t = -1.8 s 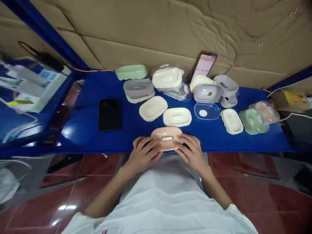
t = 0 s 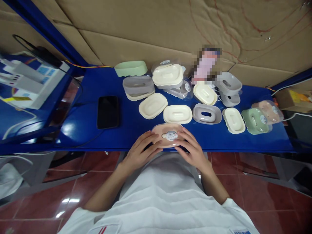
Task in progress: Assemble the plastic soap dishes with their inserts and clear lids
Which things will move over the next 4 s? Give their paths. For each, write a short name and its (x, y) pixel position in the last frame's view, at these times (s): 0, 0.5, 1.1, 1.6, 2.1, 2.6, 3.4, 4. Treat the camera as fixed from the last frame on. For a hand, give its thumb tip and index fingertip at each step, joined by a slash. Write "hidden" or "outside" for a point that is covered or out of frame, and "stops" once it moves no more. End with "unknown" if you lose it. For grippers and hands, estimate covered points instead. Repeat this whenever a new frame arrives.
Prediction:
pink soap dish: (168, 136) (168, 135) (202, 117) (258, 95) (250, 90) stops
clear plastic lid: (169, 135) (169, 134) (205, 117) (259, 94) (251, 90) stops
grey slotted insert: (207, 114) (207, 114) (207, 114) (207, 114) (207, 114) (207, 112) (200, 120) (199, 118)
cream soap dish base: (177, 114) (177, 114) (177, 114) (177, 114) (177, 114) (177, 114) (167, 129) (167, 127)
left hand: (159, 148)/(162, 143) (160, 146)/(162, 142) (155, 147)/(157, 140) (156, 145)/(160, 142) (158, 144)/(161, 142) (159, 143)/(161, 140) (165, 141)/(169, 139) (162, 140)/(169, 138)
right hand: (177, 148)/(172, 142) (174, 147)/(171, 135) (202, 131)/(220, 117) (253, 93)/(268, 93) (242, 89)/(260, 92) (219, 119)/(222, 112) (208, 129)/(202, 129) (203, 134)/(203, 132)

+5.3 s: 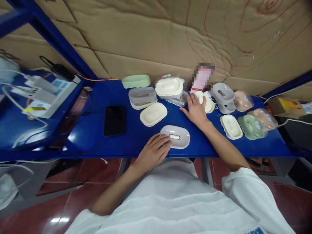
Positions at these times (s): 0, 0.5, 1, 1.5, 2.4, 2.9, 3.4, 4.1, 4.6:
grey slotted insert: (175, 136) (174, 137) (175, 136) (173, 135) (173, 135) (237, 116) (260, 111) stops
clear plastic lid: (178, 99) (192, 117) (200, 127) (174, 134) (174, 133) (238, 115) (261, 109) stops
cream soap dish base: (154, 114) (154, 114) (154, 114) (154, 114) (154, 114) (154, 114) (154, 114) (172, 131) (170, 131)
grey slotted insert: (175, 101) (175, 101) (175, 101) (175, 101) (175, 101) (175, 101) (175, 101) (175, 101) (181, 115)
left hand: (168, 148)/(174, 144) (167, 147)/(172, 145) (165, 147)/(171, 136) (166, 147)/(170, 135) (166, 145)/(168, 136) (165, 145)/(169, 137) (166, 145)/(169, 141) (161, 141)/(164, 139) (161, 140)/(164, 139)
right hand: (181, 107)/(186, 95) (194, 130)/(195, 119) (198, 138)/(204, 127) (177, 149)/(175, 136) (176, 149)/(174, 135) (228, 125)/(243, 115) (253, 112)/(268, 110) (186, 128)/(184, 118) (179, 126)/(179, 119)

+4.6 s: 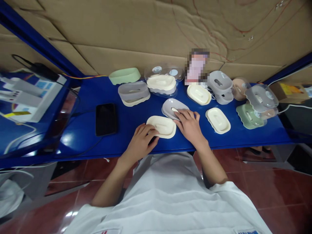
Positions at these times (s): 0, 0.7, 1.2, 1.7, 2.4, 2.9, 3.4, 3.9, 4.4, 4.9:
cream soap dish base: (161, 127) (160, 137) (164, 140) (168, 142) (168, 142) hidden hidden hidden hidden hidden
grey slotted insert: (175, 109) (170, 128) (167, 131) (166, 131) (166, 132) (164, 134) (164, 133) (165, 133) (166, 139) (168, 139)
clear plastic lid: (156, 71) (156, 71) (156, 71) (156, 71) (166, 83) (163, 132) (164, 131) (164, 132) (167, 137) (169, 138)
cream soap dish base: (169, 116) (175, 113) stops
left hand: (156, 137)/(159, 135) (159, 143)/(161, 134) (160, 143)/(161, 138) (160, 142)/(161, 139) (160, 143)/(162, 136) (159, 144)/(161, 130) (159, 144)/(159, 133) (159, 144)/(159, 134) (159, 148)/(160, 137) (161, 150)/(161, 129)
right hand: (174, 120)/(174, 113) (175, 141)/(172, 133) (168, 145)/(166, 137) (171, 124)/(165, 116) (173, 97)/(175, 84) (171, 144)/(173, 133) (173, 144)/(171, 134) (172, 145)/(172, 132) (172, 152)/(171, 132) (172, 152)/(172, 134)

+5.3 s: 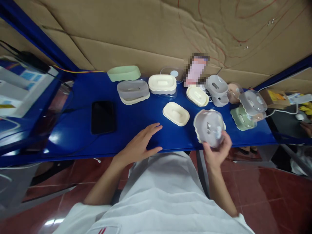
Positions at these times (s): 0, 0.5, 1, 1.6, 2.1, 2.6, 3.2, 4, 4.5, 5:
grey slotted insert: (210, 127) (174, 137) (170, 140) (272, 138) (261, 127) stops
clear plastic lid: (211, 128) (175, 137) (171, 138) (273, 137) (263, 127) stops
cream soap dish base: (176, 114) (176, 114) (176, 114) (176, 114) (176, 114) (178, 113) (165, 112) (165, 112) (164, 112) (167, 117)
grey slotted insert: (163, 92) (163, 92) (163, 92) (163, 92) (163, 92) (163, 92) (163, 92) (159, 88) (158, 92) (171, 104)
cream soap dish base: (162, 83) (162, 83) (162, 83) (162, 83) (162, 83) (162, 83) (162, 83) (158, 78) (156, 79) (161, 87)
left hand: (161, 147)/(162, 127) (161, 150)/(163, 129) (160, 148)/(166, 134) (161, 146)/(165, 129) (161, 142)/(166, 130) (167, 122)/(172, 119) (160, 123)/(158, 120) (159, 121)/(158, 119) (159, 121)/(158, 119) (161, 122)/(164, 117)
right hand: (200, 142)/(218, 130) (177, 150)/(182, 136) (172, 153)/(174, 137) (249, 136)/(282, 141) (245, 129)/(271, 128) (203, 116)/(202, 108) (173, 91)/(173, 91) (169, 93)/(163, 82) (164, 93)/(161, 90) (172, 119)/(170, 114)

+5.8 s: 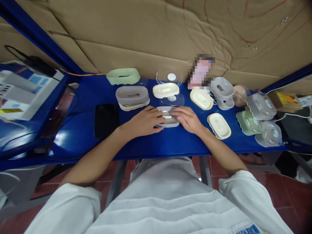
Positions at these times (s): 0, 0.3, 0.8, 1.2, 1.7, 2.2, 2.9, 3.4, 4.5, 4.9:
grey slotted insert: (167, 117) (164, 120) (165, 115) (165, 115) (166, 114) (166, 117) (215, 119) (229, 125) stops
clear plastic lid: (172, 100) (175, 105) (165, 113) (166, 113) (167, 113) (166, 115) (217, 118) (230, 124) stops
cream soap dish base: (219, 126) (219, 126) (219, 126) (219, 126) (219, 126) (219, 126) (219, 126) (219, 126) (162, 121) (163, 130)
grey slotted insert: (132, 96) (132, 96) (132, 96) (132, 96) (132, 96) (132, 96) (132, 96) (132, 96) (155, 95) (163, 119)
left hand: (162, 126)/(161, 123) (163, 130)/(160, 125) (162, 123)/(168, 108) (163, 125)/(169, 109) (163, 123)/(167, 105) (162, 127)/(167, 108) (170, 132)/(179, 123) (171, 133)/(179, 126) (156, 109)/(160, 102) (163, 131)/(165, 125)
right hand: (176, 118)/(170, 113) (177, 114)/(177, 101) (173, 124)/(168, 111) (172, 124)/(165, 115) (171, 124)/(163, 114) (171, 128)/(168, 110) (213, 130)/(227, 118) (221, 130)/(240, 124) (172, 121)/(166, 110) (166, 133)/(166, 122)

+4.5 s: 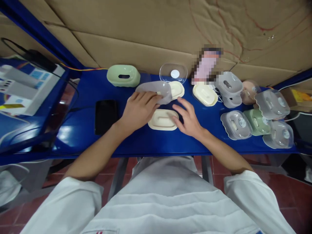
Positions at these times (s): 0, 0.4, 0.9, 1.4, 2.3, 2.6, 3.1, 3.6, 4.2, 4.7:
cream soap dish base: (163, 120) (165, 129) (164, 127) (163, 126) (167, 127) (168, 127) (167, 126) (169, 125) hidden hidden
grey slotted insert: (155, 92) (164, 118) (164, 117) (162, 116) (167, 117) (168, 117) (167, 116) (170, 116) (167, 115) (167, 117)
green slotted insert: (123, 75) (123, 75) (123, 75) (123, 75) (153, 96) (152, 93) stops
clear plastic lid: (141, 79) (141, 79) (141, 79) (141, 79) (141, 79) (136, 81) (148, 75) (171, 111) (168, 114) (166, 117)
left hand: (157, 106)/(161, 99) (164, 130)/(167, 123) (161, 126)/(164, 121) (146, 97)/(149, 90) (141, 94)/(151, 87) (132, 88)/(136, 76) (140, 87)/(141, 76) (164, 117)/(173, 112) (164, 121)/(169, 104) (167, 127)/(174, 103)
right hand: (174, 119)/(168, 107) (168, 131)/(167, 119) (169, 129)/(166, 118) (169, 127)/(165, 120) (171, 124)/(170, 119) (171, 124)/(170, 119) (172, 124)/(168, 113) (180, 113)/(183, 105) (175, 121)/(173, 108) (172, 125)/(167, 109)

